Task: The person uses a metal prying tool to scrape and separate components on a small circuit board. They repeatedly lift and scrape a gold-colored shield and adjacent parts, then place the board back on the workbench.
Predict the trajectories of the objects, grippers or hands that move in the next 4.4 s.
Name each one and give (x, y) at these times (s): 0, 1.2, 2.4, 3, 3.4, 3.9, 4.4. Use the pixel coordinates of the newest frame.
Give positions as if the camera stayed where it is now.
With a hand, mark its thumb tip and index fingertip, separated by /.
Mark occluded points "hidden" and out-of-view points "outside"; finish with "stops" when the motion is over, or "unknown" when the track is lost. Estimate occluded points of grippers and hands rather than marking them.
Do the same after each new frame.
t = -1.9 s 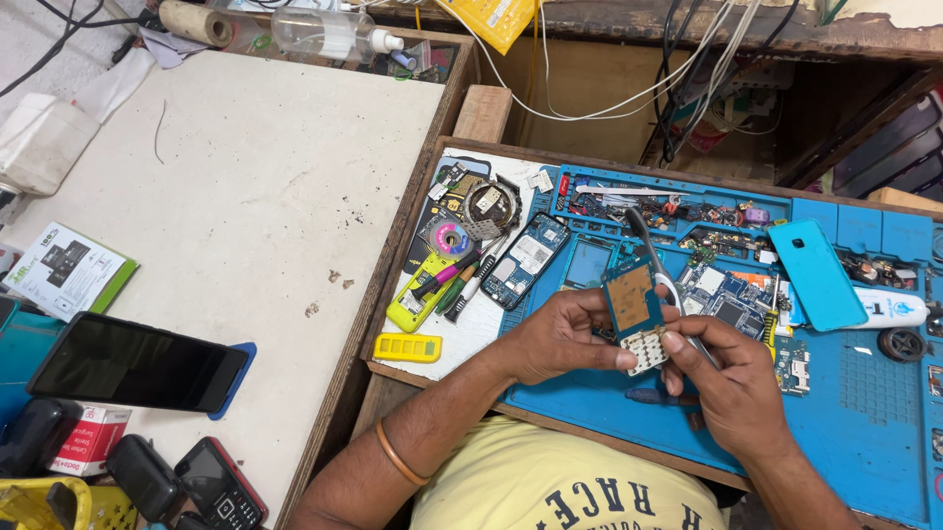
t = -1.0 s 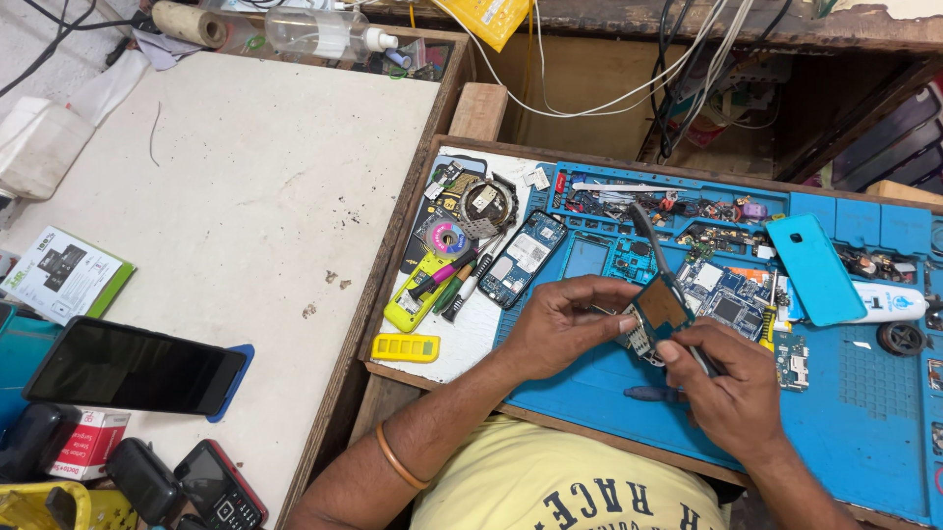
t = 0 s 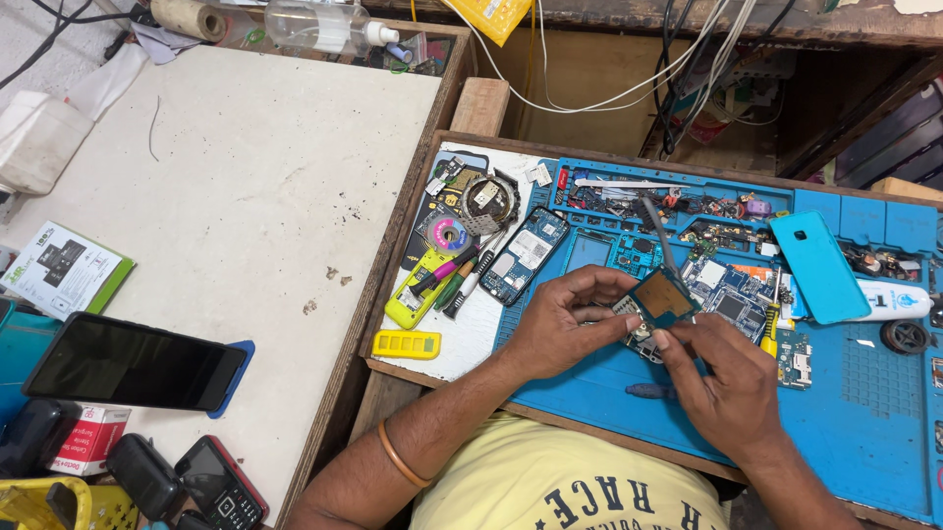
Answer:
long grey and white hand tool: (673, 272) (696, 278) (725, 284) (701, 284) (686, 295) (776, 271) (683, 279)
left hand: (633, 324)/(634, 288) (643, 350)/(654, 308) (638, 333)/(644, 294) (645, 340)/(657, 309) (636, 337)/(651, 307) (635, 335)/(640, 317) (635, 335)/(640, 280)
right hand: (662, 338)/(671, 334) (658, 342)/(674, 330) (673, 340)/(690, 313) (663, 338)/(673, 327) (656, 351)/(665, 335) (704, 327)/(718, 309) (668, 346)/(674, 339)

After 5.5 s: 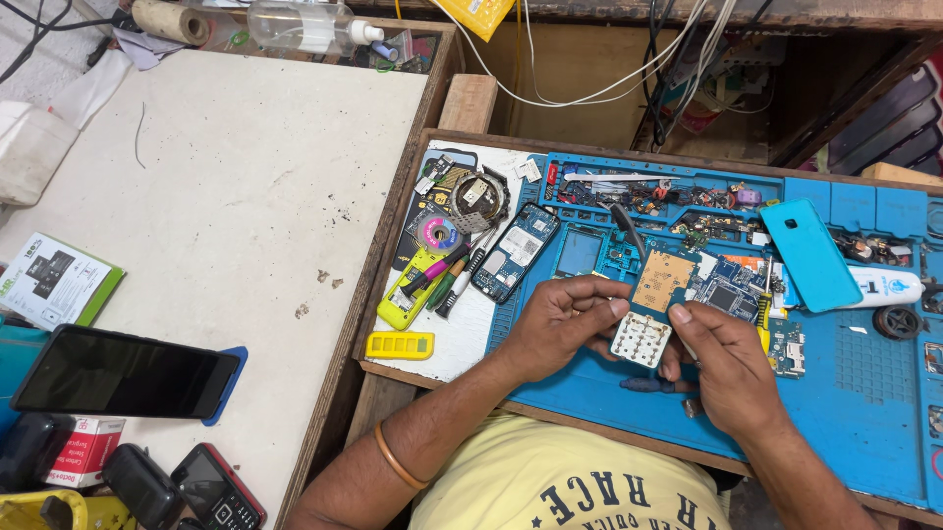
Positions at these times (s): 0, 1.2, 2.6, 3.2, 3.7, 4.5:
small circuit board with gold shield and white keypad: (654, 305) (647, 308) (641, 294) (626, 294) (631, 276) (637, 289)
long grey and white hand tool: (654, 286) (675, 265) (677, 274) (665, 263) (668, 268) (667, 276)
left hand: (618, 307)/(633, 295) (630, 331)/(637, 301) (632, 319)/(637, 301) (624, 316)/(632, 291) (618, 308)/(624, 294) (621, 321)/(626, 305)
right hand: (679, 312)/(658, 341) (675, 330)/(660, 327) (649, 345)/(653, 326) (646, 317)/(644, 311) stops

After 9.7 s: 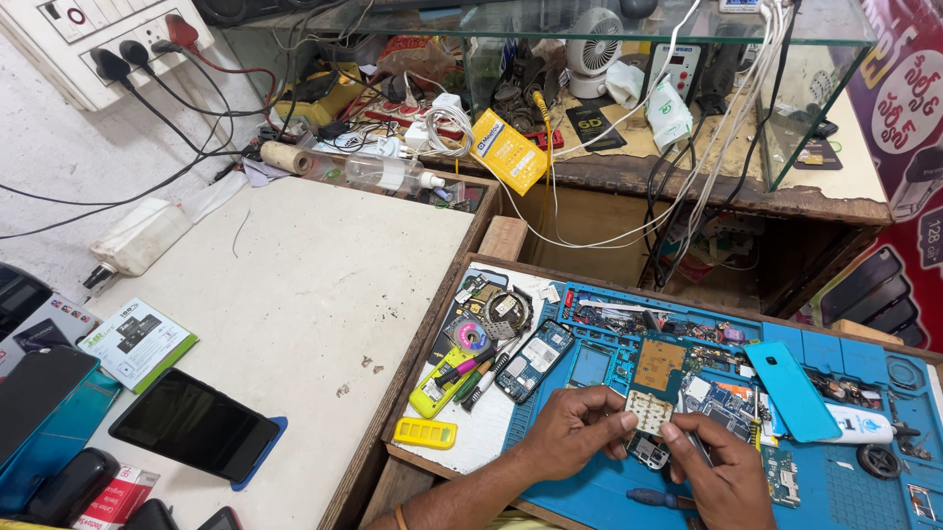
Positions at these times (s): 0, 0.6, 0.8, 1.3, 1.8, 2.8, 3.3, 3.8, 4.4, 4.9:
small circuit board with gold shield and white keypad: (654, 387) (644, 393) (646, 393) (639, 400) (641, 399) (635, 397) (646, 411) (655, 419) (669, 424) (665, 420)
long grey and white hand tool: (681, 393) (673, 395) (673, 396) (672, 391) (671, 396) (707, 386) (682, 376) (677, 395) (699, 391) (674, 390)
left hand: (630, 418)/(630, 426) (627, 412)/(629, 416) (628, 413)/(631, 416) (629, 416)/(629, 421) (627, 414)/(629, 419) (625, 419)/(625, 420) (634, 431)/(636, 422) (636, 433)/(633, 411) (646, 445)/(650, 436) (645, 432)/(644, 431)
right hand: (670, 432)/(662, 426) (660, 438)/(658, 435) (660, 440)/(653, 433) (660, 440)/(656, 434) (658, 438)/(652, 435) (681, 434)/(677, 416) (675, 427)/(668, 424) (656, 440)/(663, 436) (664, 452)/(683, 446) (655, 454)/(674, 455)

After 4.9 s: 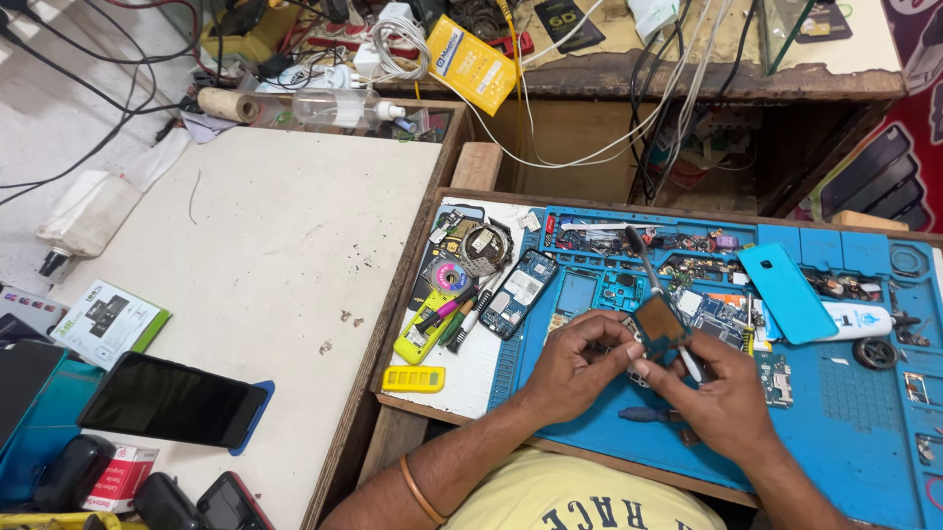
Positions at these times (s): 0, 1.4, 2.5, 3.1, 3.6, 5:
small circuit board with gold shield and white keypad: (654, 336) (659, 320) (647, 314) (648, 317) (645, 337) (764, 281)
long grey and white hand tool: (663, 303) (668, 306) (659, 318) (652, 321) (673, 304) (780, 274)
left hand: (634, 351)/(633, 349) (630, 353)/(633, 349) (631, 356)/(618, 315) (634, 361)/(621, 318) (630, 358)/(626, 330) (604, 335)/(603, 304)
right hand: (646, 370)/(665, 368) (669, 352)/(658, 356) (652, 363)/(647, 352) (656, 360)/(645, 355) (653, 370)/(659, 354) (775, 314)/(765, 322)

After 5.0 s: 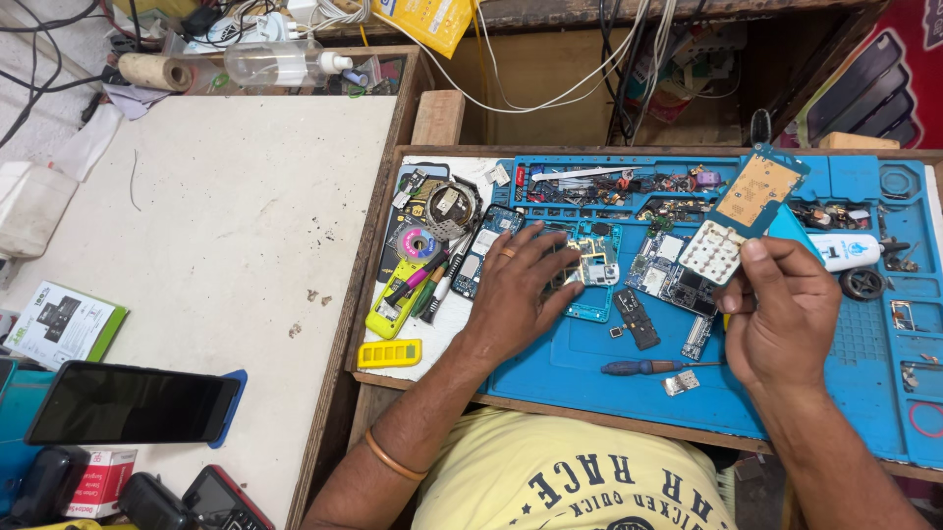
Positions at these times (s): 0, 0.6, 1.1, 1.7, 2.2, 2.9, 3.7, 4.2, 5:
small circuit board with gold shield and white keypad: (741, 215) (644, 256) (606, 269) (617, 282) (600, 288) (612, 279) (604, 282) (601, 278) (594, 268)
long grey and white hand tool: (757, 206) (675, 246) (643, 255) (644, 255) (627, 264) (644, 255) (635, 261) (633, 266) (630, 256)
teal phone chassis with gold-framed board: (585, 269) (544, 267) stops
left hand: (578, 288)/(575, 255) (586, 295)/(578, 245) (583, 289)/(583, 265) (592, 304)/(594, 278) (598, 308)/(600, 293) (593, 312)/(598, 290) (594, 302)/(586, 306) (587, 292)/(583, 306) (585, 291)/(590, 293)
right hand: (753, 249)/(742, 259) (665, 292)/(660, 278) (645, 303)/(632, 288) (638, 306)/(634, 299) (624, 308)/(615, 298) (638, 300)/(631, 287) (631, 300)/(624, 297) (626, 306)/(617, 299) (634, 303)/(620, 287)

